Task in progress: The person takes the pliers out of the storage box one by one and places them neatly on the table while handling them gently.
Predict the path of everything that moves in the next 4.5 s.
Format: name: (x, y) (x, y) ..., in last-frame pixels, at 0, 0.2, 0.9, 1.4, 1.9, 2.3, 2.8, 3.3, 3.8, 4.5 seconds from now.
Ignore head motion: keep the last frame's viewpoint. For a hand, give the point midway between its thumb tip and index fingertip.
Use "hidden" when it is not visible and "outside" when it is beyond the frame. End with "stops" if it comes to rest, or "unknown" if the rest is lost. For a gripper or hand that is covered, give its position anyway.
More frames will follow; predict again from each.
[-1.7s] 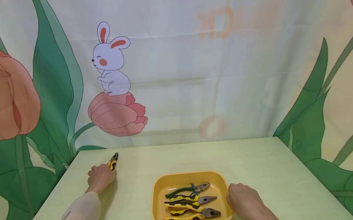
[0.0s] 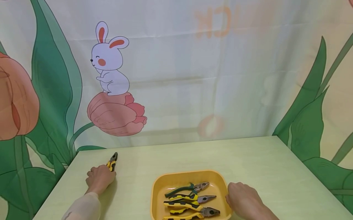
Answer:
left hand: (113, 167) (113, 167) (114, 167) (114, 166) (117, 161) (124, 160) (135, 165) (145, 167) (151, 168) (164, 174)

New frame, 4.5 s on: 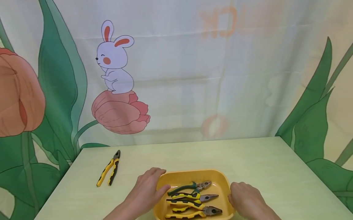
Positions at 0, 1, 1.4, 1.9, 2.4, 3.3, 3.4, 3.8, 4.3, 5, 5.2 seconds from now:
left hand: (167, 172) (182, 188) (185, 194) (184, 196) (184, 199) (182, 201) (182, 201) (183, 203) (185, 206) stops

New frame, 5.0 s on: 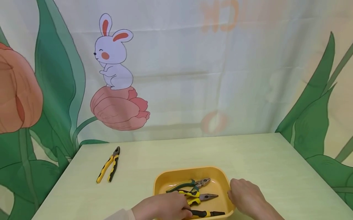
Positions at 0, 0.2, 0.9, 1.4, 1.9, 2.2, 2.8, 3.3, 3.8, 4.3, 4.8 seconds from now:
yellow and black combination pliers: (197, 213) (198, 213) (198, 215) (199, 212) (201, 209) (201, 208) (206, 207) (207, 207) (208, 207) (203, 204) (199, 196)
left hand: (186, 204) (186, 204) (183, 204) (183, 200) (185, 196) (186, 196) (188, 197) (189, 197) (190, 197) (187, 196) (184, 192)

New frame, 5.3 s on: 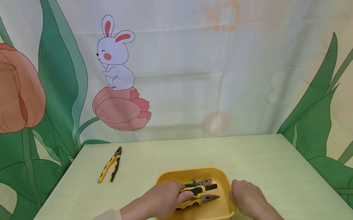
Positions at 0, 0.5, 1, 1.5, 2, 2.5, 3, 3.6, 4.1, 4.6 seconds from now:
yellow and black combination pliers: (193, 191) (189, 186) (185, 184) (182, 181) (176, 177) (167, 172) (157, 168) (144, 164) (138, 163) (133, 162)
left hand: (183, 188) (180, 180) (177, 178) (174, 176) (169, 172) (162, 167) (153, 164) (143, 161) (138, 161) (133, 161)

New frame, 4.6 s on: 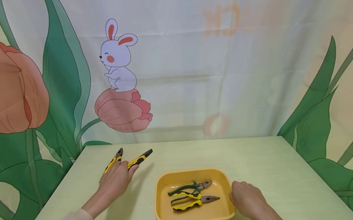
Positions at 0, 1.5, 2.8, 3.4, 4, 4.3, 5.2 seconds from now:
yellow and black combination pliers: (134, 163) (131, 160) (129, 158) (130, 157) (132, 156) stops
left hand: (134, 162) (132, 160) (129, 156) (129, 155) (131, 156) (132, 156) (134, 157)

